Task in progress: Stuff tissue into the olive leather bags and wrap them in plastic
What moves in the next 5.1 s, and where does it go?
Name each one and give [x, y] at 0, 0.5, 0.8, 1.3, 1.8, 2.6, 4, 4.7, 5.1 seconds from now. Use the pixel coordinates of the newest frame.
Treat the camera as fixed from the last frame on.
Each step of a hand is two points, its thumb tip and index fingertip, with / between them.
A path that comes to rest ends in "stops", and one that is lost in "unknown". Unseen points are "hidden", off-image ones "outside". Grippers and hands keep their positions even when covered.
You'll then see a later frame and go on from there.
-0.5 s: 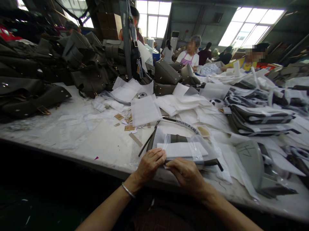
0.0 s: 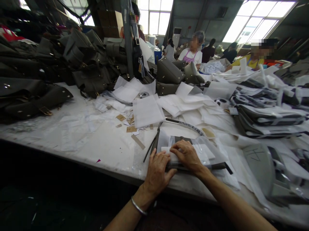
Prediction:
olive leather bag wrapped in white foam: [182, 148] [183, 147] [185, 147] [186, 148] [188, 150] [184, 150] [182, 152] [183, 157] [185, 168]
clear tape strip: hidden hidden hidden hidden hidden outside [166, 145] [171, 152] [172, 161]
left hand: [175, 169]/[173, 160] [168, 154]/[170, 158] [172, 159]/[173, 160] [179, 172]/[179, 161] [177, 169]/[179, 160] [172, 166]/[176, 159] [174, 167]/[177, 159] [177, 175]/[178, 172] [179, 180]/[179, 179]
right hand: [170, 148]/[171, 151] [171, 150]/[172, 153] [171, 150]/[172, 153] [171, 151]/[171, 152] [259, 153]/[256, 151] outside/[308, 185] [168, 153]/[169, 148] [171, 152]/[170, 139] [172, 161]/[172, 147]

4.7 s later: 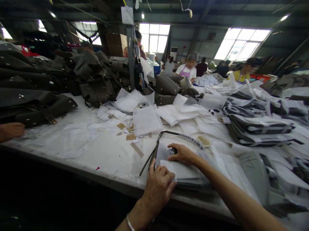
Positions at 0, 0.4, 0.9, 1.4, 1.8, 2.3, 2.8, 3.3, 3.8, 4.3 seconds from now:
olive leather bag wrapped in white foam: [180, 164] [182, 175] [185, 175] [185, 179] [188, 180] [185, 179] [183, 178] [185, 178] [186, 179] [181, 179]
clear tape strip: [168, 159] [169, 168] [172, 170] [174, 177] stops
left hand: [175, 181]/[176, 178] [176, 187]/[176, 186] [175, 186]/[174, 188] [180, 146]/[182, 141] [203, 152]/[203, 153] [181, 134]/[181, 135] [164, 139]/[167, 134] [166, 137]/[169, 135] [164, 137]/[165, 136] [165, 139]/[167, 135]
right hand: [169, 159]/[167, 147] [170, 169]/[170, 155] [174, 175]/[171, 156] [199, 154]/[198, 150] [204, 155]/[208, 160] [206, 156]/[207, 160] [199, 151]/[199, 146] [191, 142]/[192, 144] [193, 142]/[193, 143] [167, 138]/[169, 141]

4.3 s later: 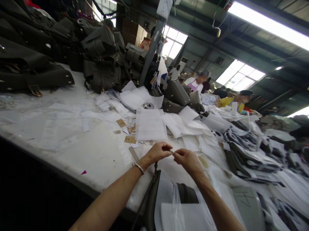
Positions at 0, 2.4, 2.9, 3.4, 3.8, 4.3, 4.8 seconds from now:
olive leather bag wrapped in white foam: [184, 208] hidden [168, 181] [174, 185] [175, 185] [170, 181] [176, 195]

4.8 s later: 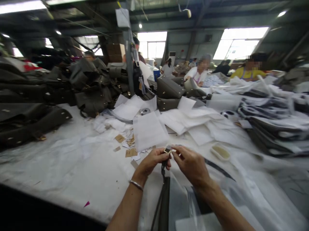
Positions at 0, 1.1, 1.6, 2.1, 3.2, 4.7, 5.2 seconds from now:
olive leather bag wrapped in white foam: [188, 207] [170, 169] [170, 167] [169, 165] [189, 199] [208, 221] [202, 222]
left hand: [172, 155]/[173, 158] [175, 162]/[174, 161] unknown

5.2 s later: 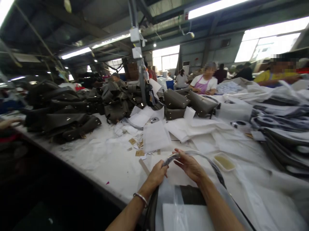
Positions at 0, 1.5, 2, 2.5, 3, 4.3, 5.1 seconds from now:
olive leather bag wrapped in white foam: [183, 208] [197, 206] stops
coiled wrapped shoulder strap: hidden hidden hidden hidden hidden [171, 134] [190, 161]
small gray-brown strip: [144, 167] hidden [155, 154] [180, 174] hidden [159, 147] [159, 147]
left hand: [166, 166]/[168, 168] [147, 169]/[149, 174] [152, 158]/[154, 159] [170, 183]/[170, 183] [161, 157]/[164, 150] [171, 134]/[170, 132] [186, 157]/[190, 149]
right hand: [179, 149]/[176, 149] [177, 192]/[176, 179] [177, 184]/[177, 173] [177, 169]/[179, 171] [184, 169]/[185, 168] [180, 175]/[181, 178] [189, 166]/[187, 167]

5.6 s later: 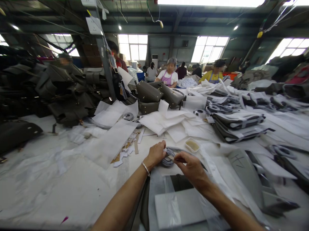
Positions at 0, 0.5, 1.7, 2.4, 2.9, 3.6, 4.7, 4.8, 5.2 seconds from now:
olive leather bag wrapped in white foam: [181, 199] [181, 199] [177, 197] [182, 206] [183, 208] [184, 206] [187, 211] [187, 211] [190, 210]
coiled wrapped shoulder strap: [168, 158] [167, 156] [169, 156] [173, 162] [175, 165] [175, 166] stops
left hand: [164, 152]/[165, 148] [164, 151]/[165, 146] [164, 141]/[164, 154] [171, 147]/[169, 151] [178, 165]/[174, 159] [177, 161]/[173, 157] [174, 165]/[172, 158] [175, 162]/[171, 158] [172, 161]/[171, 158]
right hand: [176, 160]/[175, 162] [171, 161]/[169, 162] [170, 151]/[169, 154] [173, 157]/[168, 156] [174, 160]/[178, 158] [175, 159]/[174, 156] [175, 161]/[171, 159] [174, 161]/[171, 159] [201, 162]/[197, 158]

